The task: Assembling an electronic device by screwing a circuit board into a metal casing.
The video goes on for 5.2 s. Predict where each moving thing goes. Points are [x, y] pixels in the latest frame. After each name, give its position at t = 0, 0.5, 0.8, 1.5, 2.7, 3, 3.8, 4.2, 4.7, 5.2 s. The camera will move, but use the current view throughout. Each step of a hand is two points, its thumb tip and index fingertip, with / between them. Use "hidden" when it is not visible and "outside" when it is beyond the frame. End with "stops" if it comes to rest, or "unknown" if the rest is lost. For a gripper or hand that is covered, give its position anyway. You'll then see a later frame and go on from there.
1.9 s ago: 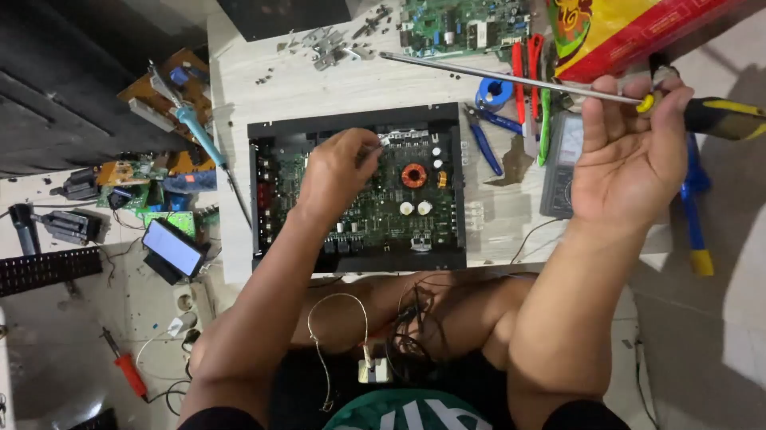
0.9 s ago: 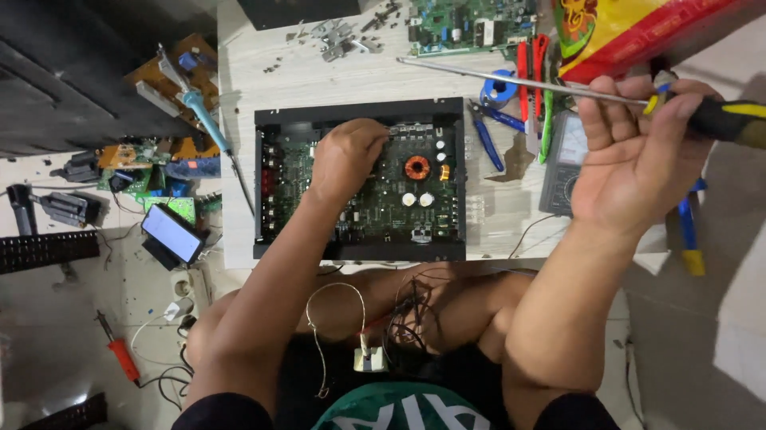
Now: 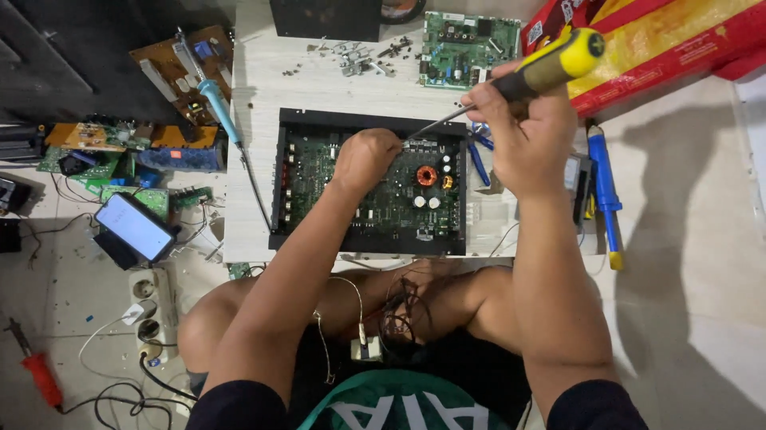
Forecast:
long screwdriver with yellow and black handle: [476, 104] [471, 89] [464, 90] [459, 88] [448, 76] [449, 71] [442, 73] [436, 70] stops
right hand: [480, 90]/[495, 76] [465, 81]/[478, 67] [457, 81]/[469, 66] [449, 75]/[468, 59] [425, 79]/[433, 71] [429, 77]/[436, 69] [430, 74]/[437, 68] [423, 74]/[437, 72] [433, 77]/[424, 64] [417, 74]/[437, 75]

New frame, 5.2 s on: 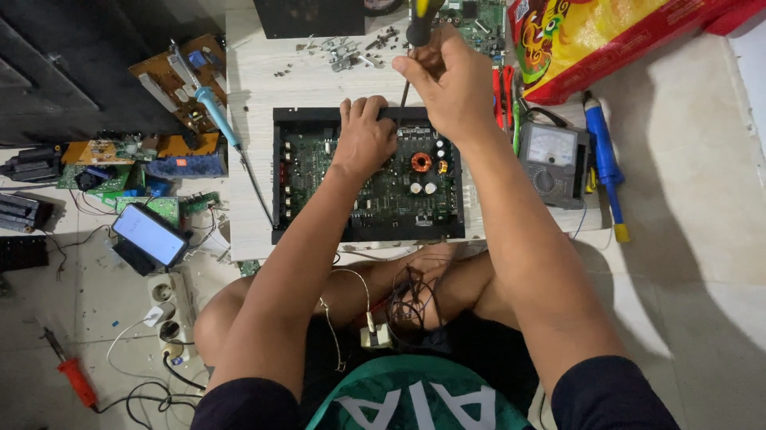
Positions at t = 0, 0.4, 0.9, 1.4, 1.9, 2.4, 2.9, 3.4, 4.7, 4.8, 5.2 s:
long screwdriver with yellow and black handle: [413, 55] [420, 57] [417, 54] [422, 40] [422, 41] [417, 47] [424, 50] [423, 46] [427, 43] stops
left hand: [393, 134]/[387, 132] [394, 131]/[388, 129] [378, 139]/[383, 128] [392, 133]/[388, 128] [392, 133]/[388, 131] [391, 135]/[388, 130] [393, 134]/[389, 128] [394, 133]/[387, 129] [391, 131]/[387, 127] [390, 130]/[387, 128] [393, 135]/[388, 129]
right hand: [397, 61]/[418, 60] [401, 58]/[413, 55] [399, 57]/[404, 54] [413, 25]/outside [423, 25]/[414, 16] [422, 32]/[402, 27] [422, 30]/[417, 27] [423, 26]/[412, 24] [404, 29]/[428, 25] [401, 28]/[429, 19] [409, 28]/[434, 7]

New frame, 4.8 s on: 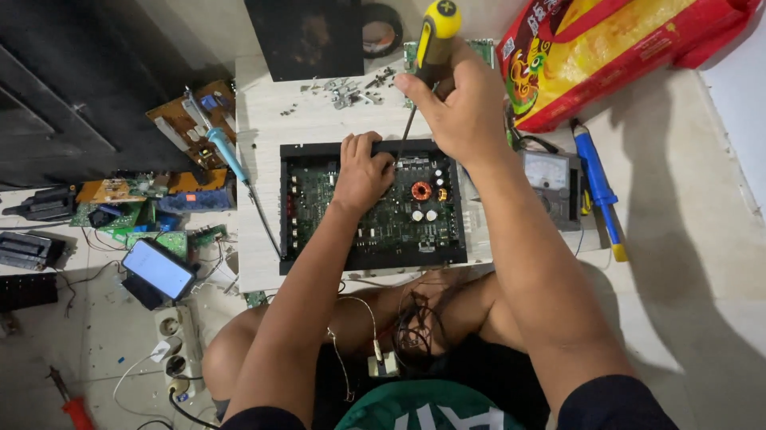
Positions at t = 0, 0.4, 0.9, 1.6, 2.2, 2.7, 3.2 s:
long screwdriver with yellow and black handle: [420, 90] [423, 88] [415, 83] [411, 91] [415, 98] [414, 101] [408, 104]
right hand: [397, 78]/[422, 68] [405, 78]/[426, 59] [404, 83]/[410, 61] [393, 86]/[417, 68] [393, 86]/[425, 51] [401, 80]/[445, 37] [411, 50]/[430, 47]

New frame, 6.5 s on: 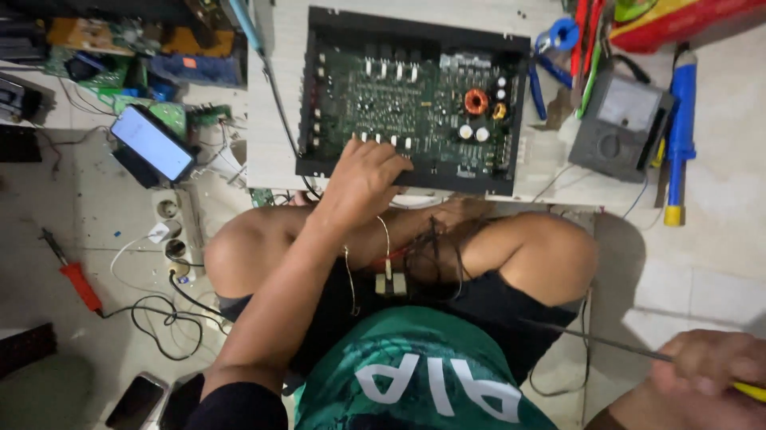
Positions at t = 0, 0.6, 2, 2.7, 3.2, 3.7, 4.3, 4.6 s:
long screwdriver with yellow and black handle: [664, 357] [684, 275] [609, 258] [611, 259] [605, 259] [605, 256] [726, 236] [690, 134]
small silver metal clamp: hidden hidden [367, 37] [378, 48] [384, 54] stops
left hand: [397, 187]/[408, 167] [425, 168]/[421, 127] [356, 39]/[354, 38] [375, 44]/[374, 52] [376, 50]/[372, 55] [374, 50]/[369, 57] [370, 55]/[368, 54] [367, 50]/[366, 56]
right hand: [758, 382]/[736, 379] [666, 277]/[656, 264] [603, 265]/[606, 256] [601, 265]/[602, 253] [599, 266]/[599, 252] [597, 265]/[602, 253] [687, 262]/[681, 247] [667, 115]/[681, 111]

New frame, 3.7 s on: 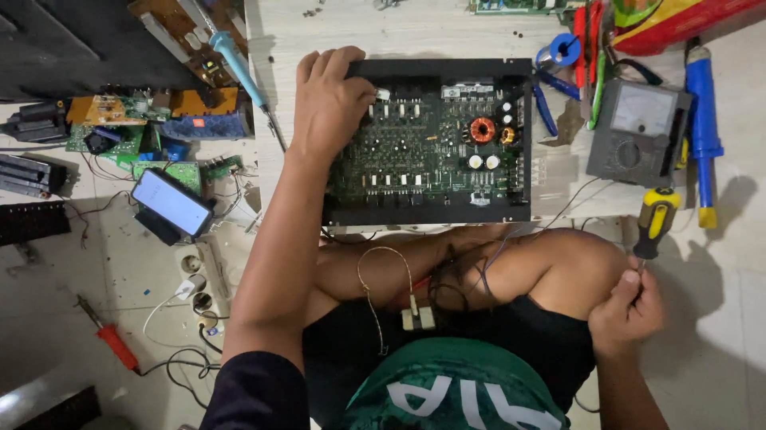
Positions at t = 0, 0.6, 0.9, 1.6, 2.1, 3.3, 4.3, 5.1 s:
long screwdriver with yellow and black handle: [640, 265] outside [728, 171] [425, 14] outside outside outside outside
right hand: [633, 276]/[636, 262] [735, 273]/[725, 257] [698, 152]/[714, 146] [383, 36]/[383, 27] [377, 28]/[380, 19] [374, 11]/[379, 5] [345, 6]/outside [340, 2]/outside

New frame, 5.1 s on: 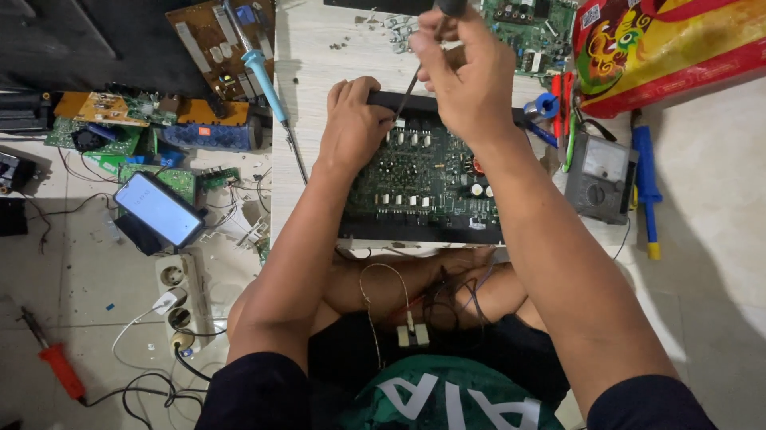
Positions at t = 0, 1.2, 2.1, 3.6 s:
right hand: [415, 42]/[422, 33] [431, 37]/[433, 32] [430, 39]/[444, 27] [440, 8]/outside

